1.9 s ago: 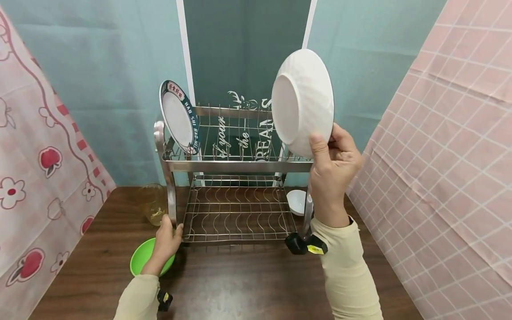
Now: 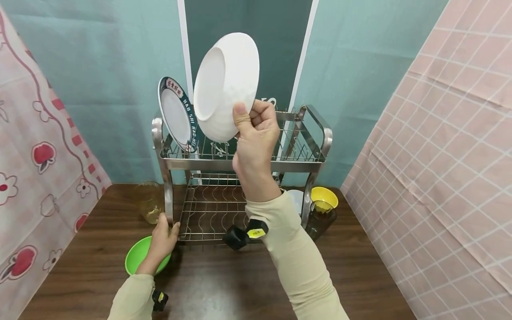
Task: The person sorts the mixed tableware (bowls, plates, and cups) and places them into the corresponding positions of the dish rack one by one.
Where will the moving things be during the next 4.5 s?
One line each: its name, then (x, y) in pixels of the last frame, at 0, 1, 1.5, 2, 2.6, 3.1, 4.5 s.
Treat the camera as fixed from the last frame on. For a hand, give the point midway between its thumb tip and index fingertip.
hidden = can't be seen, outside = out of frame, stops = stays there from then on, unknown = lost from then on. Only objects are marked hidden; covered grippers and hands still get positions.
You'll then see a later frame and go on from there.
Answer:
white deep plate with dark rim: (226, 87) (206, 97) (205, 97) (204, 100) (203, 106) (197, 110) (194, 109)
right hand: (244, 102) (215, 101) (209, 102) (208, 97) (207, 93) (197, 98) (192, 101)

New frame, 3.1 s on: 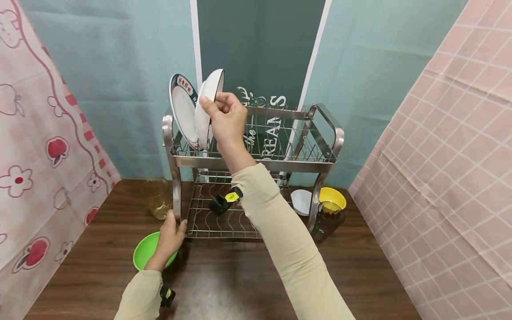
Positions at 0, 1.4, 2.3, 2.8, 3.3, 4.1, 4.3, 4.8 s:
right hand: (208, 96) (203, 99) (208, 124) (212, 133) (230, 145) (260, 155) (266, 154) (283, 158)

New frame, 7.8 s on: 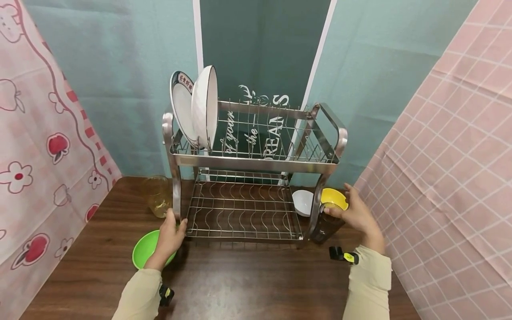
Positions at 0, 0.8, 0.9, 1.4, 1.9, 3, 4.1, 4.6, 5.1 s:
smoky gray glass cup: (328, 223) (328, 223) (328, 223) (328, 223) (329, 222) (334, 223) (330, 232) (317, 226) (291, 223)
left hand: (184, 220) (184, 220) (184, 220) (184, 220) (184, 221) (180, 216) (191, 225) (203, 226) (217, 225)
right hand: (343, 196) (350, 207) (350, 209) (345, 215) (339, 217) (345, 218) (338, 226) (324, 220) (298, 216)

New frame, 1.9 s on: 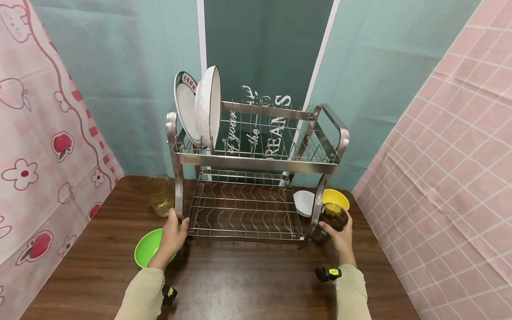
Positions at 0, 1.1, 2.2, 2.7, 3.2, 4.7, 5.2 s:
smoky gray glass cup: (330, 222) (335, 223) (332, 231) (319, 225) (293, 222) (250, 223) (245, 224)
left hand: (186, 219) (182, 215) (194, 223) (205, 225) (219, 224) (247, 235) (251, 238)
right hand: (340, 217) (346, 218) (339, 226) (325, 220) (300, 216) (256, 217) (249, 220)

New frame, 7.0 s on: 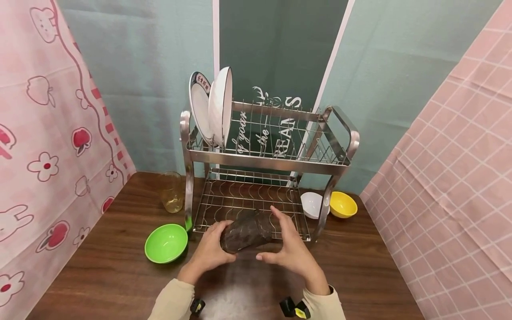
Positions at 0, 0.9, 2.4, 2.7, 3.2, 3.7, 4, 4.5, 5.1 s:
smoky gray glass cup: (247, 232) (248, 244) (247, 246) (246, 244) (252, 235) (257, 227) (260, 224) (266, 218) (271, 211)
left hand: (239, 243) (234, 249) (225, 241) (220, 236) (206, 223) (192, 217) (190, 214) (193, 218) (193, 219)
right hand: (268, 233) (255, 243) (260, 249) (258, 249) (262, 241) (265, 235) (267, 232) (272, 228) (276, 218)

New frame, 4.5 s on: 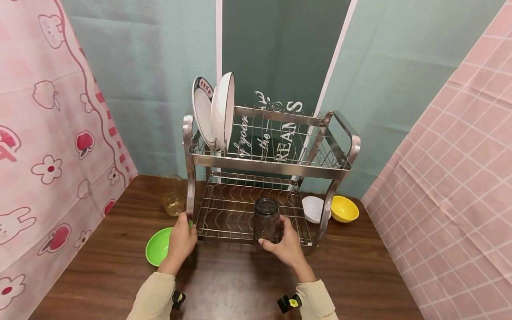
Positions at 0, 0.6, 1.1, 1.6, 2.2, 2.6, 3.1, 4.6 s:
smoky gray glass cup: (267, 221) (273, 214) (277, 208) (281, 201) (286, 193) (288, 192) stops
right hand: (273, 231) (278, 221) (283, 213) (287, 207) (292, 199) (293, 199) (296, 197) (297, 196)

